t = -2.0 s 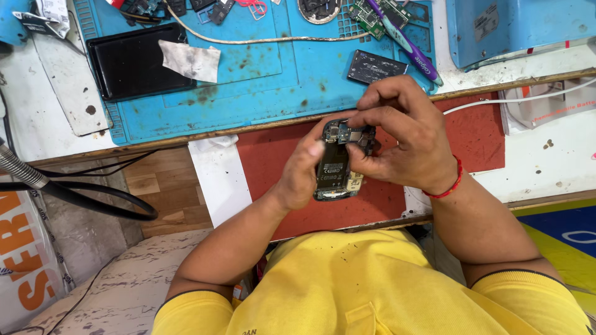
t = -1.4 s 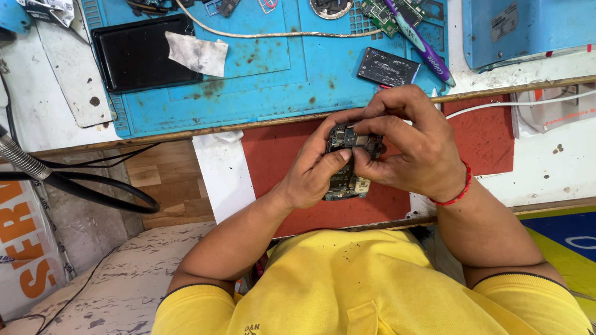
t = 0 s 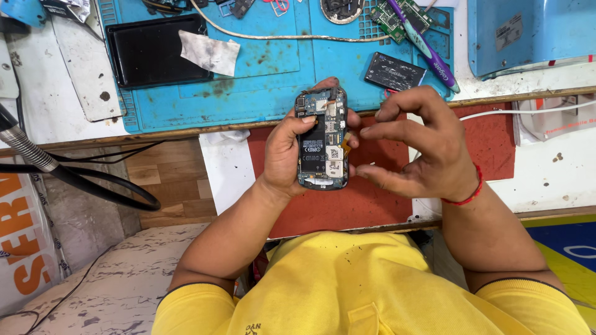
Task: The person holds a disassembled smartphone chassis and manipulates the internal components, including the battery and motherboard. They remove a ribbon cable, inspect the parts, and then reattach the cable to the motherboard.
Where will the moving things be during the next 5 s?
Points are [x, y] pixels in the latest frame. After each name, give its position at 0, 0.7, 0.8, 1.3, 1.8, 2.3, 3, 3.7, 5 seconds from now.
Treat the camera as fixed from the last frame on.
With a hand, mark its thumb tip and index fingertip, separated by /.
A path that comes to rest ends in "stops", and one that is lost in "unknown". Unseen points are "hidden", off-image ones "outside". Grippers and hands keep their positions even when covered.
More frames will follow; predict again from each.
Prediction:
disassembled smartphone chassis: [322, 139] [309, 125] [313, 125] [319, 134] [337, 141] [353, 137] [349, 137] [330, 148] [328, 151]
left hand: [309, 118]/[333, 74] [298, 121]/[281, 78] [304, 124]/[282, 77] [316, 130]/[292, 82] [305, 112]/[324, 82] [292, 109]/[338, 100] [293, 111]/[338, 88] [282, 122]/[327, 75] [293, 102]/[353, 90]
right hand: [360, 170]/[371, 131] [334, 146]/[345, 122] [339, 142]/[349, 124] [343, 149]/[353, 134] [374, 143]/[371, 129] [402, 138]/[408, 129] [394, 140]/[405, 129] [369, 190]/[370, 123] [348, 214]/[374, 153]

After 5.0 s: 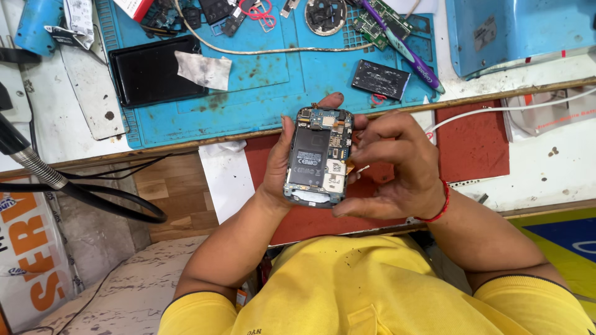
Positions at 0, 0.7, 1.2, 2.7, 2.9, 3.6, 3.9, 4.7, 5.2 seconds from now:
disassembled smartphone chassis: [319, 157] [314, 149] [317, 148] [343, 145] [347, 147] [352, 149] [328, 151] [320, 148] [327, 145]
left hand: [283, 113]/[338, 99] [288, 105]/[342, 101] [281, 106]/[331, 96] [286, 127]/[325, 107] [292, 127]/[333, 108] [297, 129]/[340, 109] [278, 131]/[318, 90] [278, 124]/[324, 96] [294, 128]/[333, 99]
right hand: [338, 214]/[358, 155] [351, 163]/[351, 156] [340, 192]/[351, 156] [381, 141]/[390, 134] [384, 145]/[395, 138] [386, 146]/[399, 138] [371, 172]/[377, 169] [352, 146]/[365, 137] [354, 135]/[361, 124]

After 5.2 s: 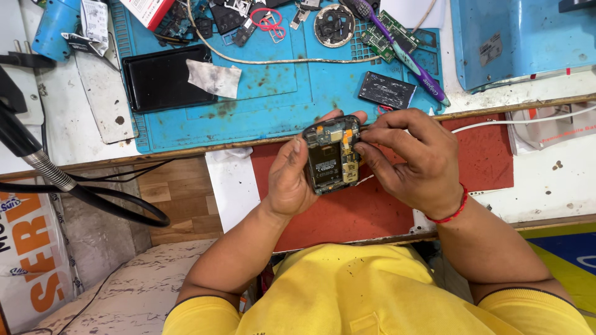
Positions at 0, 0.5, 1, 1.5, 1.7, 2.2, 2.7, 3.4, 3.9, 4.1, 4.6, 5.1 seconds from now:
disassembled smartphone chassis: [332, 155] [345, 162] [326, 154] [327, 150] [327, 150] [326, 152] [324, 153] [337, 163] [311, 148] [301, 146] [298, 137] [302, 142]
left hand: [300, 138]/[339, 110] [318, 143]/[353, 118] [291, 131]/[324, 102] [296, 145]/[317, 105] [292, 144]/[317, 105] [291, 143]/[320, 105] [287, 144]/[318, 106] [308, 137]/[343, 125] [266, 124]/[294, 103] [250, 123]/[274, 100] [242, 138]/[295, 103] [245, 130]/[313, 110]
right hand: [359, 146]/[367, 136] [370, 134]/[374, 125] [354, 145]/[369, 121] [341, 160]/[349, 127] [342, 160]/[348, 125] [342, 161]/[352, 130] [337, 164]/[350, 140] [354, 144]/[362, 119] [358, 160]/[353, 130] [351, 175]/[343, 139] [348, 155]/[348, 139] [334, 180]/[338, 162]

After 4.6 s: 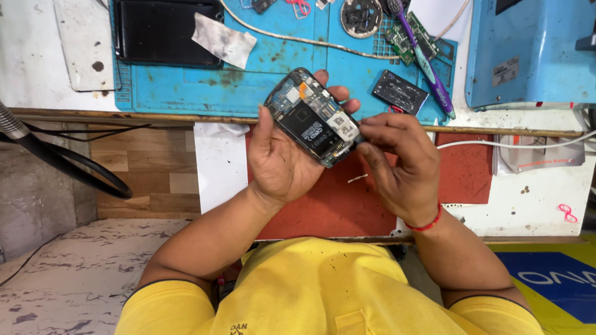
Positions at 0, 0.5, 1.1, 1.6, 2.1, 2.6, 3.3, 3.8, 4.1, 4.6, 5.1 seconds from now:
disassembled smartphone chassis: [314, 117] [315, 124] [318, 120] [323, 119] [332, 122] [331, 125] [321, 131] stops
left hand: [257, 106]/[318, 80] [256, 100]/[331, 92] [263, 107]/[327, 78] [314, 122]/[323, 77] [328, 130]/[343, 93] [326, 132]/[335, 81] [328, 126]/[334, 85] [321, 119]/[335, 87] [314, 114]/[334, 87] [321, 126]/[335, 84] [317, 122]/[333, 90]
right hand: [360, 145]/[365, 129] [342, 169]/[351, 150] [350, 152]/[354, 124] [371, 125]/[375, 118] [369, 136]/[384, 110] [354, 141]/[378, 120] [351, 152]/[361, 133] [355, 148]/[362, 131] [355, 149]/[360, 134] [359, 145]/[368, 132] [363, 141]/[369, 134]

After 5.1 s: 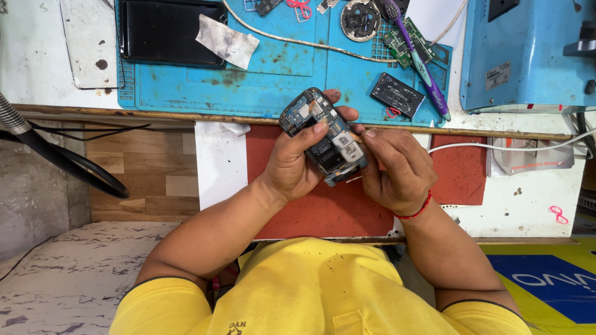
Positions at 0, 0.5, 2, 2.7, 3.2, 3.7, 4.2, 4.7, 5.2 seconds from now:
disassembled smartphone chassis: [324, 135] [320, 135] [319, 129] [329, 120] [330, 118] [330, 120] [325, 119] [327, 114] [359, 141]
left hand: [320, 122]/[336, 92] [319, 130]/[335, 92] [330, 125]/[326, 98] [322, 134]/[320, 72] [333, 134]/[329, 77] [336, 121]/[328, 79] [331, 116]/[325, 74] [345, 130]/[335, 86] [360, 173]/[363, 137]
right hand: [364, 142]/[371, 134] [366, 140]/[370, 132] [361, 144]/[365, 123] [357, 142]/[368, 117] [355, 135]/[358, 121] [352, 139]/[352, 123] [371, 136]/[370, 119] [374, 127]/[396, 116] [381, 134]/[384, 111]

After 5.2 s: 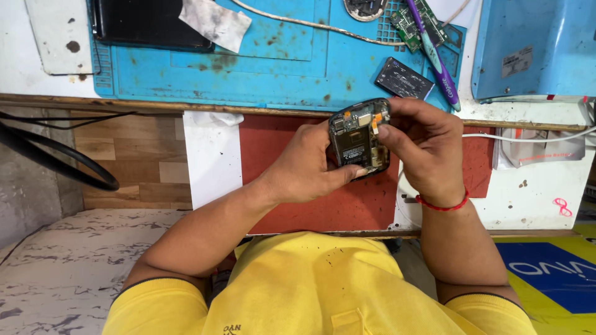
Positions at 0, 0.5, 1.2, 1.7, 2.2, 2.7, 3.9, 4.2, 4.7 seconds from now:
left hand: [360, 173]/[364, 134] [334, 115]/[344, 105] [348, 137]/[357, 111] [347, 138]/[353, 101] [350, 143]/[357, 107] [348, 141]/[357, 115] stops
right hand: [384, 131]/[388, 106] [381, 128]/[388, 109] [386, 117]/[384, 97] [371, 124]/[383, 99] [375, 129]/[370, 116] [373, 147]/[391, 124] [363, 138]/[387, 118] [370, 137]/[389, 119] [370, 141]/[395, 127]

